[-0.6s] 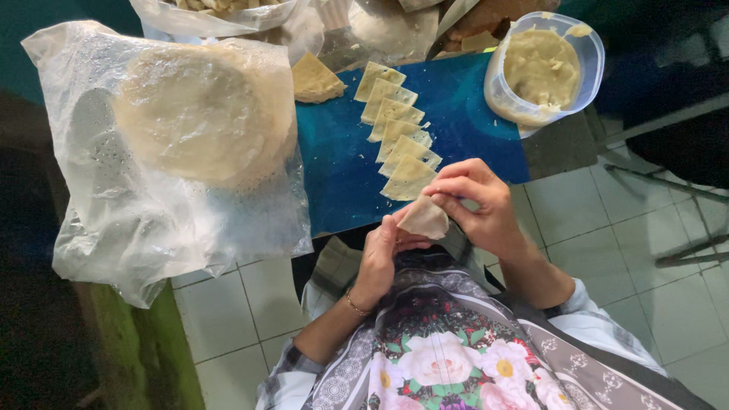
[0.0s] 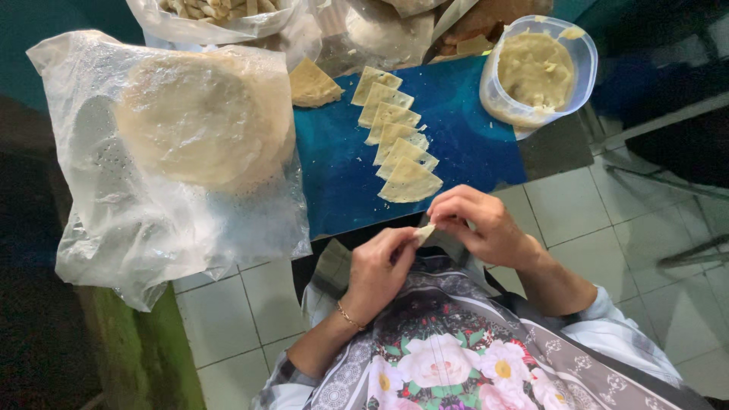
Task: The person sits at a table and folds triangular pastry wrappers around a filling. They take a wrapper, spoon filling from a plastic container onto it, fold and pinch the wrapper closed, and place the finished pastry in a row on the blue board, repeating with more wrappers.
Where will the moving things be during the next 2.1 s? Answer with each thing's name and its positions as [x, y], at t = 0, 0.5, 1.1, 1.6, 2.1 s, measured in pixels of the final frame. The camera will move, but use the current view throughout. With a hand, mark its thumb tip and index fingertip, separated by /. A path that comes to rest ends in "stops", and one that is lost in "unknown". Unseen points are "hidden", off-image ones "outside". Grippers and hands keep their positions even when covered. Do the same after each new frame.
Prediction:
triangular pastry wrapper: [424, 232] [411, 196] stops
small dab of yellow filling: hidden hidden hidden [533, 107] [456, 144]
left hand: [414, 243]/[416, 230] [397, 217]/[406, 204] [411, 227]/[400, 205] [407, 224]/[401, 204] [402, 218]/[401, 203]
right hand: [439, 223]/[436, 216] [439, 196]/[435, 192] [501, 149]/[522, 113] [525, 125]/[534, 110] [486, 151]/[464, 137]

